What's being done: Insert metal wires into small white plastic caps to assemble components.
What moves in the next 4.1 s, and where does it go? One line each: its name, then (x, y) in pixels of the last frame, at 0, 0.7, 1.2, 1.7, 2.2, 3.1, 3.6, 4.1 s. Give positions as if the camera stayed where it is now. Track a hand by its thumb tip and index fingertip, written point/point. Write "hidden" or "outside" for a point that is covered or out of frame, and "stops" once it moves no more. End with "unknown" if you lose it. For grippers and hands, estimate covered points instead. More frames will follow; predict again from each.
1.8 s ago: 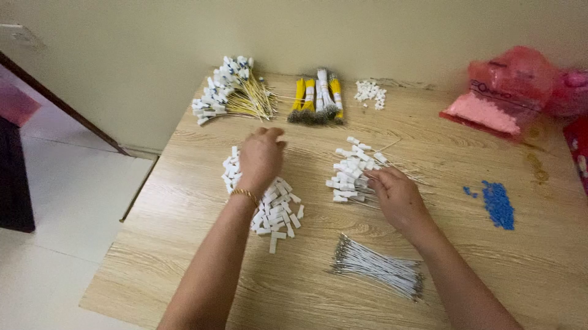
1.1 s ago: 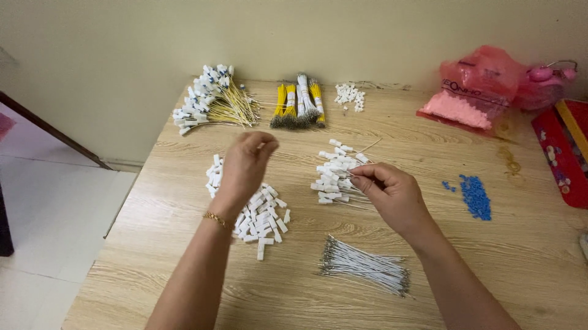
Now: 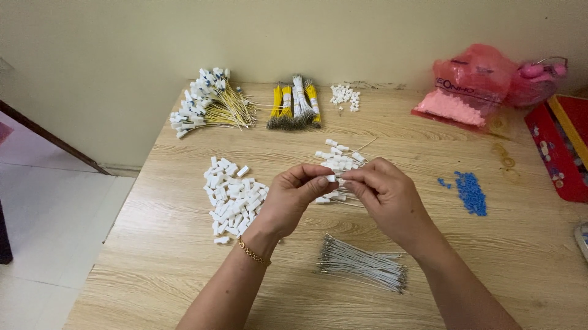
small bunch of white wires: hidden hidden (344, 252) (345, 237) (367, 178) (367, 170) (366, 170) (363, 179)
left hand: (325, 180)/(326, 169) (328, 181)/(329, 172) (241, 181)/(232, 180) (271, 167)/(267, 162) (319, 178)/(329, 169) (320, 168)/(326, 164) stops
right hand: (352, 183)/(344, 181) (345, 184)/(341, 184) (342, 250)/(348, 244) (354, 251)/(358, 250) (362, 185)/(358, 184) (353, 177)/(351, 178) (349, 179)/(351, 178) (349, 183)/(347, 182)

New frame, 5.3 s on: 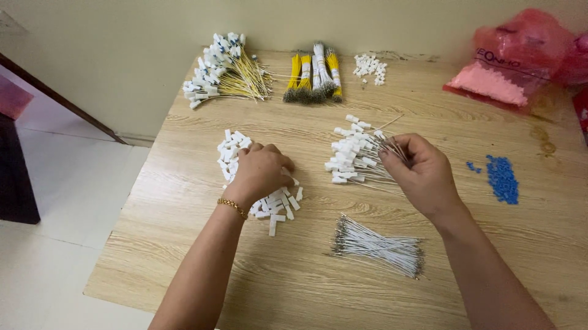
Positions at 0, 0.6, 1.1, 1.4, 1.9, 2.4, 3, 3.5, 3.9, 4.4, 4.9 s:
small bunch of white wires: (396, 150) (395, 149) (395, 151) (392, 151) (386, 155) (380, 146) (389, 148) (396, 151) (396, 151) (384, 152) (375, 145)
small white plastic cap: hidden (334, 138) (350, 141) (360, 146) (356, 144) hidden hidden hidden hidden hidden hidden
small white plastic cap: hidden hidden hidden hidden hidden hidden (339, 153) (357, 150) (355, 153) (358, 153) hidden
left hand: (294, 185)/(292, 172) (334, 146)/(333, 122) (351, 139)/(349, 132) (356, 144)/(350, 135) (357, 146)/(349, 139) (312, 169)/(307, 151) (335, 163)/(344, 150) (349, 148)/(354, 140) (346, 151)/(351, 141) (347, 150)/(351, 145) (311, 153)/(311, 135)
right hand: (385, 157)/(387, 149) (374, 161)/(374, 152) (377, 157)/(376, 153) (375, 155)/(374, 153) (373, 155)/(373, 157) (376, 150)/(374, 152) (379, 155)/(376, 152) (378, 163)/(376, 157) (381, 162)/(378, 161) (374, 158)/(371, 160) (372, 151)/(375, 162)

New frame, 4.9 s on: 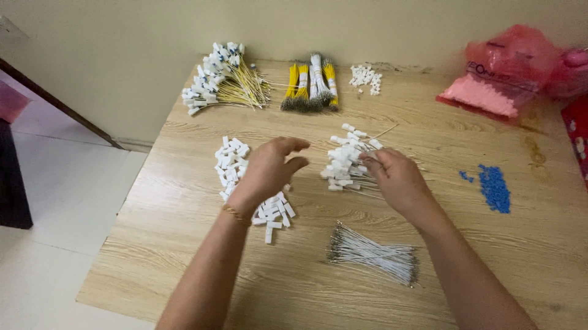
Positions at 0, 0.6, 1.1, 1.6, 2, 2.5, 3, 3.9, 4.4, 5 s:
small bunch of white wires: (370, 157) (380, 160) (385, 158) (385, 158) (385, 163) (389, 161) (385, 165) (372, 164) (377, 155) (376, 162)
left hand: (308, 164)/(308, 147) (289, 188)/(288, 183) (345, 161)/(347, 149) (353, 160)/(355, 160) (339, 149)/(341, 152) (342, 149)/(347, 146) (342, 149)/(345, 150) (347, 163)/(343, 159) (292, 170)/(292, 168) (354, 160)/(355, 159)
right hand: (368, 163)/(370, 173) (371, 167)/(370, 163) (370, 167)/(367, 163) (372, 165)/(368, 159) (371, 165)/(365, 165) (377, 166)/(378, 158) (371, 171)/(368, 170) (363, 173)/(361, 173) (377, 158)/(374, 156) (371, 165)/(366, 162)

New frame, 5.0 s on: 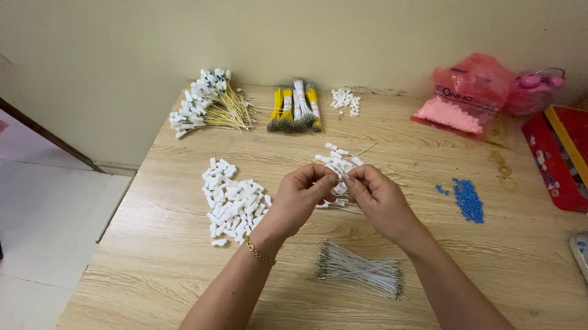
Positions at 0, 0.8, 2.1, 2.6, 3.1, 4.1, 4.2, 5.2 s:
left hand: (334, 178)/(335, 177) (317, 169)/(321, 168) (265, 201)/(270, 195) (288, 191)/(281, 187) (325, 182)/(326, 173) (321, 181)/(322, 172) (322, 181)/(322, 172) (272, 180)/(273, 167)
right hand: (350, 182)/(345, 180) (341, 188)/(345, 185) (352, 177)/(351, 168) (349, 188)/(350, 179) (346, 187)/(347, 179) (344, 189)/(341, 188) (346, 187)/(342, 187) (345, 181)/(342, 179)

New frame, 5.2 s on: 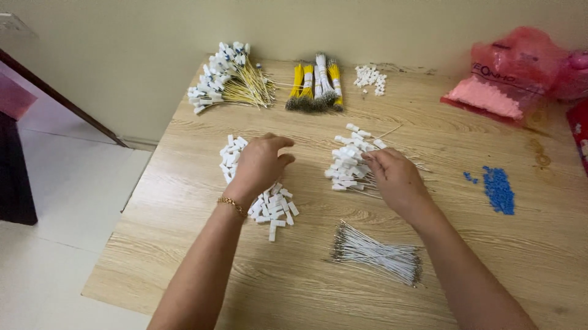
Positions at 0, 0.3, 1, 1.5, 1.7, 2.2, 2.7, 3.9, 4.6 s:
small bunch of white wires: (368, 159) (379, 155) (376, 165) (376, 163) (381, 160) (388, 163) (384, 168) (378, 155) (380, 168)
small white plastic cap: hidden hidden (350, 160) (363, 162) (364, 161) (353, 161) (354, 166) hidden hidden
left hand: (292, 158)/(294, 145) (280, 164)/(278, 164) (344, 165)/(345, 158) (360, 161)/(359, 160) (357, 159)/(358, 161) (346, 164)/(355, 151) (344, 164)/(350, 156) (292, 194)/(289, 183) (346, 163)/(348, 154)
right hand: (369, 162)/(366, 160) (379, 157)/(378, 147) (368, 173)/(364, 171) (377, 162)/(369, 162) (378, 161)/(374, 158) (380, 171)/(374, 167) (375, 173)/(368, 174) (380, 160)/(371, 153) (372, 176)/(369, 170)

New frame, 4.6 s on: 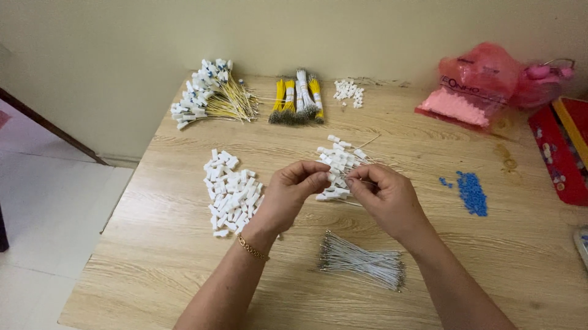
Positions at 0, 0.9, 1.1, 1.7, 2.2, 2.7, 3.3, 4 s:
small bunch of white wires: hidden hidden hidden hidden (351, 242) (365, 190) (365, 188) (357, 183)
small white plastic cap: hidden hidden hidden (288, 231) (308, 214) (336, 192) (341, 188) (340, 187)
left hand: (326, 177)/(328, 167) (327, 174)/(329, 167) (327, 176)/(327, 168) (288, 241)/(288, 226) (312, 207)/(316, 201) (329, 196)/(335, 189) (335, 188)/(338, 183) (335, 186)/(337, 185)
right hand: (351, 188)/(348, 182) (349, 185)/(347, 184) (346, 185)/(345, 186) (347, 234)/(348, 225) (355, 247)/(360, 242) (363, 196)/(360, 189) (355, 199)/(354, 193) (357, 189)/(350, 190)

